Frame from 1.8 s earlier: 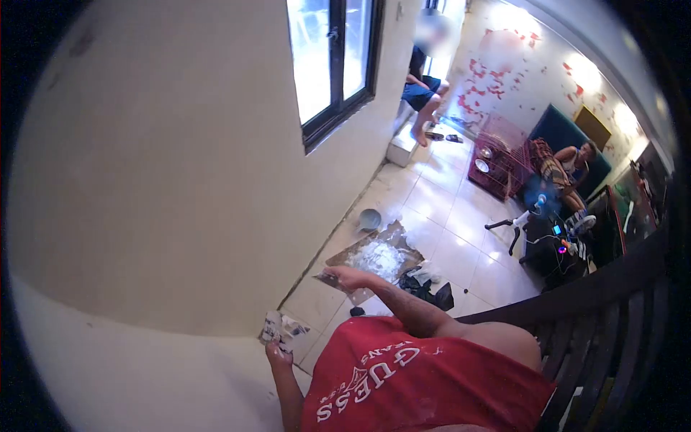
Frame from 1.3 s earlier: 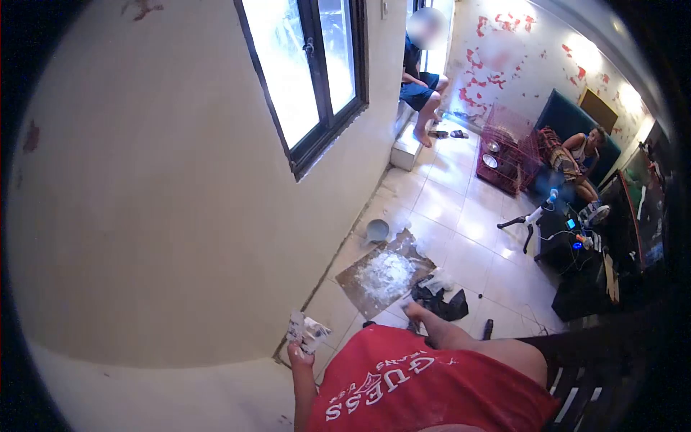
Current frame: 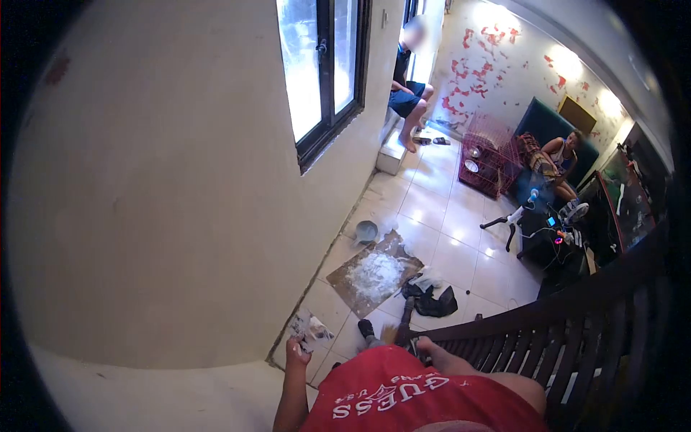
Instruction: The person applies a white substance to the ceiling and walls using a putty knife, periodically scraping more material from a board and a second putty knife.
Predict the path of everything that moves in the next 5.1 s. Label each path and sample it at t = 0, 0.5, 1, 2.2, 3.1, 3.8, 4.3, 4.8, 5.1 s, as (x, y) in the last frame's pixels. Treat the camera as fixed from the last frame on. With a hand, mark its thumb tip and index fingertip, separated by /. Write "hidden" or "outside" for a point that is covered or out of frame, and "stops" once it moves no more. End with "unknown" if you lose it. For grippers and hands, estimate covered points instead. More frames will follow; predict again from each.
wide putty knife coated in white putty: (309, 329) (318, 330) (320, 338) (281, 366) (328, 401) outside (305, 392) (292, 360) (291, 360)
wide dark metal putty knife: (415, 348) (416, 356) (416, 354) (330, 340) (375, 279) (370, 286) (366, 292) (398, 329) (320, 356)
left hand: (301, 333)/(305, 321) (310, 335)/(315, 325) (314, 342)/(317, 334) (290, 378)/(281, 372) (332, 408)/(325, 408) outside (298, 403)/(295, 397) (287, 370)/(287, 363) (297, 377)/(295, 372)
right hand: (414, 344)/(413, 345) (416, 351)/(414, 352) (412, 348)/(412, 349) (331, 331)/(323, 329) (358, 281)/(358, 281) (392, 287)/(393, 287) (368, 291)/(365, 290) (395, 324)/(392, 321) (340, 354)/(322, 353)

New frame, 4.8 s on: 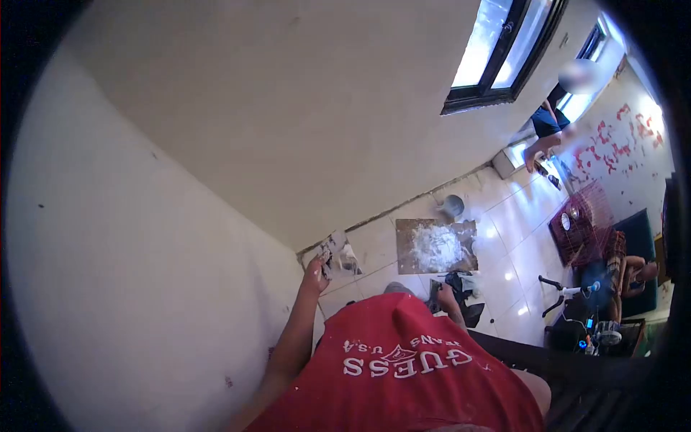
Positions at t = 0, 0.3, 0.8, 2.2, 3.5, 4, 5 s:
wide putty knife coated in white putty: (339, 252) (335, 254) hidden (366, 209) (334, 230) (333, 226) (331, 215)
wide dark metal putty knife: (435, 295) (385, 250) (137, 288) (379, 185) (347, 206) (348, 202) (351, 192)
left hand: (328, 257)/(333, 252) (328, 272)/(330, 267) (313, 268)/(312, 261) (360, 221)/(360, 206) (331, 245)/(331, 237) (342, 241)/(339, 229) (332, 231)/(329, 222)
right hand: (436, 289)/(435, 285) (403, 260)/(387, 249) outside/(104, 416) (409, 192)/(397, 179) (523, 73)/(518, 52) (458, 29)/(427, 5) (363, 216)/(351, 208)

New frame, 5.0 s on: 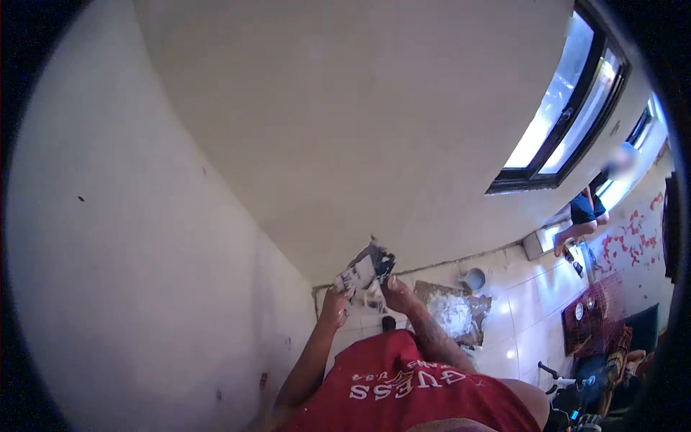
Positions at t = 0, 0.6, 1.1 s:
wide putty knife coated in white putty: (357, 279) (352, 292) (349, 298)
wide dark metal putty knife: (381, 260) (410, 250) (433, 277)
right hand: (386, 286)/(377, 275) (410, 260)/(411, 250) (443, 282)/(437, 273)

